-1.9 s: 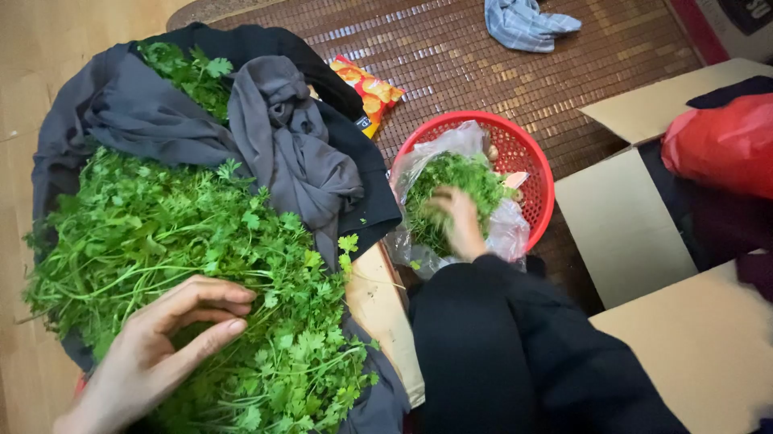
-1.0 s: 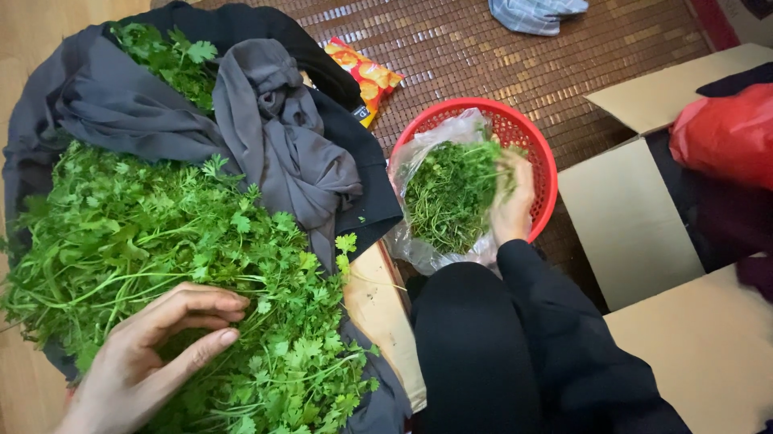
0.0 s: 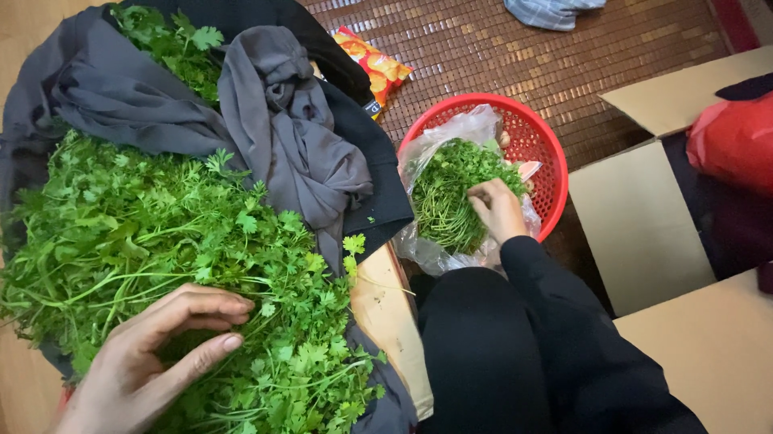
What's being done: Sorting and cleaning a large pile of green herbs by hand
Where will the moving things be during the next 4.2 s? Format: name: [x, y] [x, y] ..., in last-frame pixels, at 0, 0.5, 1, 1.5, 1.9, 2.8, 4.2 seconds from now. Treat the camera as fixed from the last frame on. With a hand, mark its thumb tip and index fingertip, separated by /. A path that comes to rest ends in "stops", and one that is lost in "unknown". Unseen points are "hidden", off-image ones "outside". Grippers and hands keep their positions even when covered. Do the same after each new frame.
bunch of sorted cilantro: [464, 189] [466, 188] [448, 201] stops
left hand: [229, 349]/[242, 318] [231, 349]/[245, 318] [231, 352]/[246, 318] [234, 356]/[246, 320] [232, 364]/[245, 330] [291, 393]/[284, 323] [179, 392]/[177, 348]
right hand: [473, 199]/[472, 197] [463, 198]/[468, 201] [470, 200]/[471, 203] [503, 188]/[501, 191] [500, 184]/[489, 185] [362, 273]/[344, 297] [463, 179]/[468, 183]

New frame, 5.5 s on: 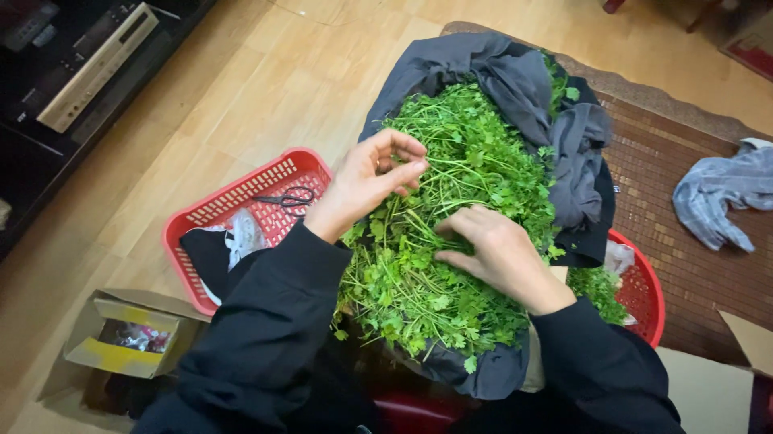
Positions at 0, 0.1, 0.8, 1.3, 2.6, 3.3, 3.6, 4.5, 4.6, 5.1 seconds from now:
bunch of long-stemmed cilantro sprigs: hidden hidden [462, 227] [493, 227] [474, 238] [471, 251] [471, 248] [489, 224] [489, 223] [499, 220]
left hand: [422, 168]/[421, 149] [424, 173]/[423, 154] [448, 209]/[453, 180] [430, 175]/[429, 152] [428, 183]/[430, 161] [432, 182]/[432, 163] [430, 183]/[433, 164] [452, 231]/[460, 185] [450, 237]/[459, 180] [435, 174]/[436, 148]
right hand: [440, 257]/[441, 235] [436, 256]/[436, 235] [455, 235]/[457, 213] [490, 198]/[483, 190] [445, 230]/[446, 218] [440, 246]/[439, 234] [441, 248]/[441, 241] [478, 207]/[479, 202] [480, 206]/[481, 201] [487, 198]/[488, 192]

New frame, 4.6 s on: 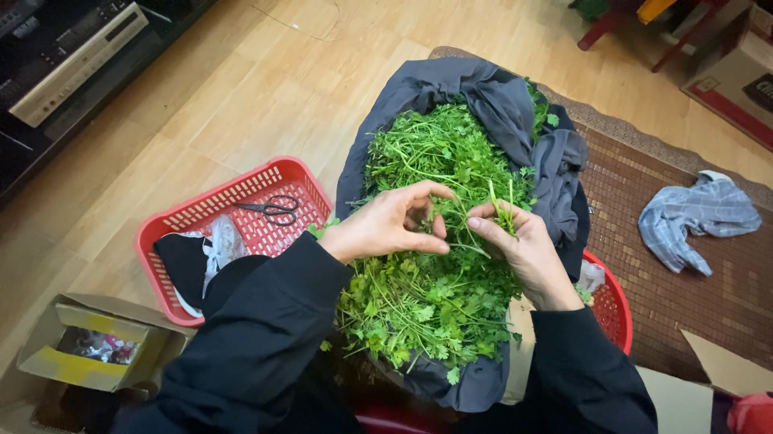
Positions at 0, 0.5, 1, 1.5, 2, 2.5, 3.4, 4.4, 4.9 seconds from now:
bunch of long-stemmed cilantro sprigs: [481, 241] [490, 239] [484, 237] [490, 236] [523, 208] [567, 197] [527, 287] [535, 347] [546, 339]
left hand: [444, 253]/[454, 199] [432, 192]/[434, 167] [460, 221]/[458, 193] [463, 230]/[456, 177] [462, 254]/[461, 184] [458, 260]/[463, 203] [476, 278]/[494, 260] [486, 325]/[487, 315] [462, 301]/[471, 285]
right hand: [472, 225]/[473, 220] [480, 218]/[480, 211] [470, 218]/[470, 210] [482, 208]/[481, 204] [571, 161]/[559, 165] [664, 119]/[634, 130] [613, 228]/[581, 229] [646, 296]/[609, 291] [668, 287]/[630, 285]

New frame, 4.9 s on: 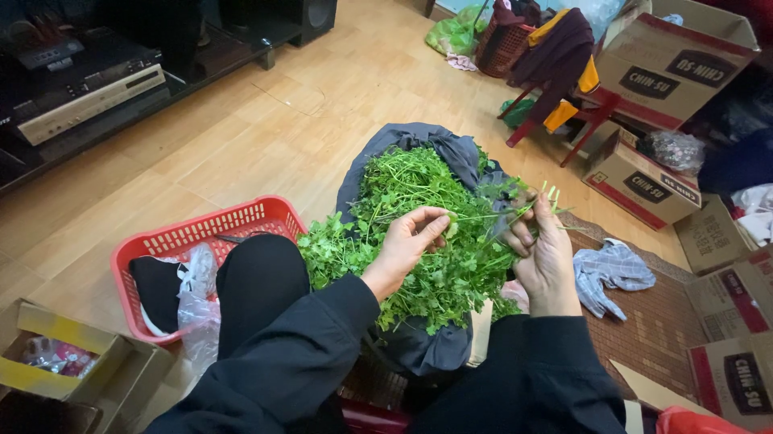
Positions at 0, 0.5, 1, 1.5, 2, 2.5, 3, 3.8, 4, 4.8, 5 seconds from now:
bunch of long-stemmed cilantro sprigs: [495, 237] [504, 239] [517, 240] [535, 247] [542, 264] [525, 271] [526, 277] [507, 275] [507, 277] [500, 277] [497, 279]
left hand: [447, 219]/[451, 215] [444, 215]/[450, 212] [433, 208]/[439, 206] [383, 204]/[384, 198] [379, 249]/[375, 230] [476, 250]/[476, 230] [456, 224]/[459, 218] [471, 251]/[463, 237] [469, 249]/[457, 247] [465, 250]/[465, 237] [452, 239]/[460, 223]
right hand: [549, 194]/[532, 195] [557, 200]/[541, 199] [575, 205]/[562, 203] [607, 210]/[591, 208] [603, 223]/[594, 234] [580, 228]/[572, 244] [585, 233]/[581, 247] [562, 224]/[552, 238] [561, 227]/[551, 242] [533, 237]/[532, 245] [526, 238]/[526, 246]

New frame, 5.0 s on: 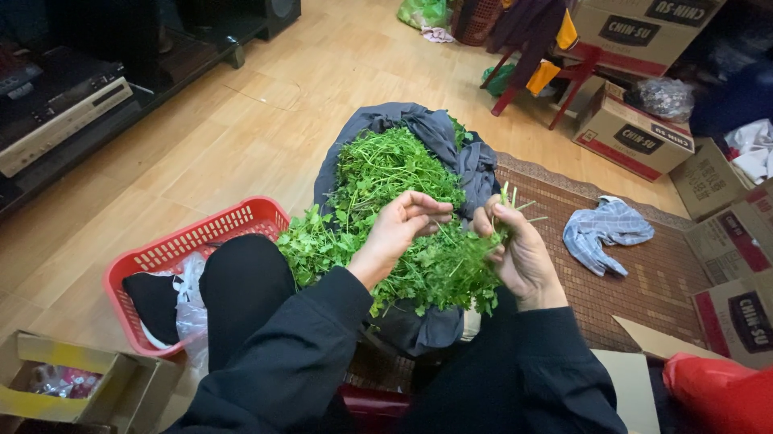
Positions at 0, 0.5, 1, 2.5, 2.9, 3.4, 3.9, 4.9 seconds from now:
bunch of long-stemmed cilantro sprigs: [473, 253] [462, 245] [468, 193] [455, 172] [452, 169] [486, 130] [442, 161] [472, 145]
left hand: [427, 219]/[432, 202] [439, 205]/[434, 190] [417, 152]/[404, 131] [406, 184]/[403, 176] [384, 170]/[387, 161] [386, 156]/[384, 155] [401, 167]/[409, 162] [396, 167]/[394, 160]
right hand: [498, 207]/[499, 215] [456, 209]/[466, 204] [483, 139]/[483, 143] [445, 150]/[443, 140] [437, 146]/[437, 143] [513, 87]/[506, 88] [426, 136]/[429, 136] [496, 97]/[484, 111]

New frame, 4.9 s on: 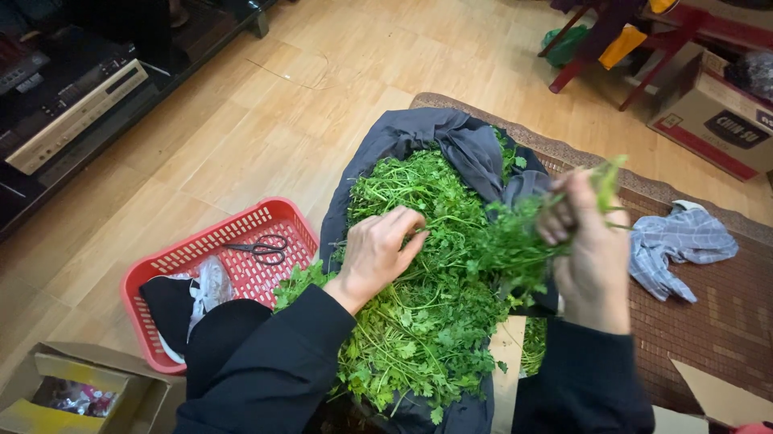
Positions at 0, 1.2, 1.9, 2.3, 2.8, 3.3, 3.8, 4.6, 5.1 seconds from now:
bunch of long-stemmed cilantro sprigs: [536, 236] [460, 247] [462, 247] [532, 232] [647, 243] [655, 259] [571, 275] [468, 308] [453, 299]
left hand: [423, 231]/[422, 225] [413, 223]/[416, 207] [422, 220]/[417, 205] [422, 252]/[426, 238] [419, 256]/[423, 244] [420, 252]/[423, 246] [412, 286]/[417, 276] [385, 287]/[384, 284] [402, 273]/[403, 272]
right hand: [583, 170]/[561, 186] [424, 226]/[424, 212] [432, 223]/[440, 222] [561, 172]/[552, 180] outside/[767, 237] [730, 262]/[722, 277] [537, 219]/[562, 208] [437, 314]/[442, 305] [418, 292]/[419, 282]

